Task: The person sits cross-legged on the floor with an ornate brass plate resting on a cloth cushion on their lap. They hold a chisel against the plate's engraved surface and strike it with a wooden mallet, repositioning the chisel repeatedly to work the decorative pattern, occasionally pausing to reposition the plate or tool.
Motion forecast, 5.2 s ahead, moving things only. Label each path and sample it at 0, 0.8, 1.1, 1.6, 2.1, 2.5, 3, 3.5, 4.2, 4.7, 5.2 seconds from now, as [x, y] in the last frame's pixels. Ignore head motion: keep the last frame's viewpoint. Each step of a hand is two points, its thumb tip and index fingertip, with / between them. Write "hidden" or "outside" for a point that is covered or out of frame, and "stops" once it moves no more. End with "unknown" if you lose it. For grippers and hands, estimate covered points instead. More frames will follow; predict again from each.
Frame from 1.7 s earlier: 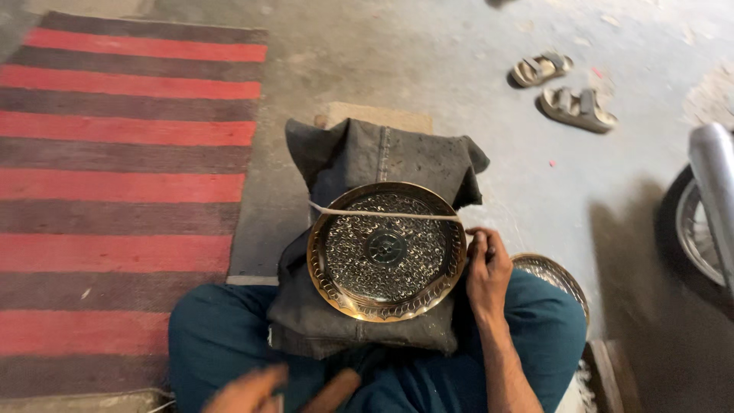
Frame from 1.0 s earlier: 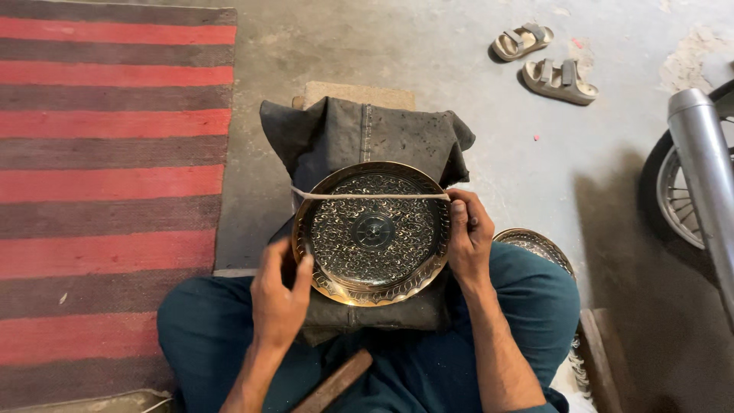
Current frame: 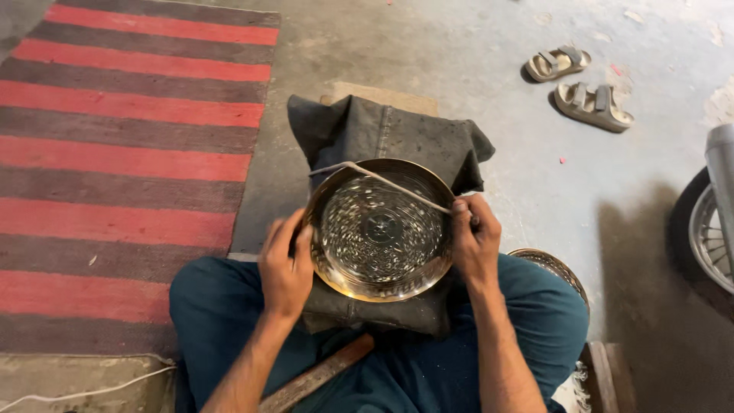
wooden mallet stick: [312, 377] [312, 377] [312, 377] [312, 377] [299, 383] [242, 332] [277, 266] [297, 249] [300, 248] [294, 244] [306, 238]
small metal chisel: [475, 221] [491, 210] [484, 217] [506, 274] [415, 247] [389, 227] [384, 228] [382, 234] stops
left hand: [305, 228]/[302, 211] [335, 166]/[332, 179] [344, 167]/[341, 170] [310, 347]/[307, 338] [302, 408]/[315, 364] [263, 360]/[253, 303] [276, 286]/[289, 219] [277, 247]/[314, 206] [287, 272]/[302, 205] [285, 242]/[317, 199] [280, 241]/[314, 201]
right hand: [458, 202]/[454, 208] [476, 180]/[473, 203] [468, 189]/[462, 211] [510, 281]/[500, 269] [414, 254]/[415, 235] [387, 242]/[387, 225] [381, 241]/[379, 226] [378, 243]/[377, 227] [384, 240]/[385, 221] [384, 240]/[385, 226] [383, 239]/[384, 227]

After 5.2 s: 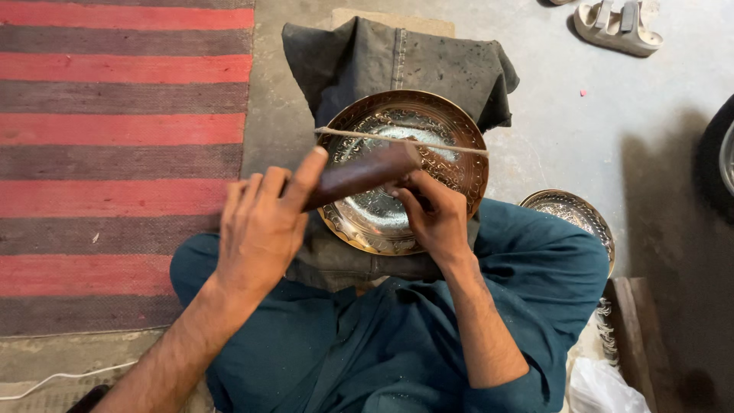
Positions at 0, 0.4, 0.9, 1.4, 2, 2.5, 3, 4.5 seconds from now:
wooden mallet stick: [323, 187] [322, 187] [304, 189] [312, 182] [336, 320] [340, 310] [340, 310] [326, 186]
small metal chisel: [395, 187] [395, 184] [392, 190] [396, 178] [514, 172] [505, 166] [514, 156] [401, 182]
left hand: [289, 201]/[323, 153] [289, 200]/[321, 155] [289, 195]/[319, 150] [297, 200]/[307, 143] [349, 344]/[325, 295] [336, 224]/[325, 220] [329, 152]/[330, 135] [307, 221]/[321, 145]
right hand: [397, 192]/[397, 178] [396, 191]/[398, 177] [397, 191]/[395, 176] [398, 192]/[395, 176] [506, 173]/[513, 159] [486, 167]/[481, 150] [498, 155]/[497, 139] [400, 193]/[399, 173]

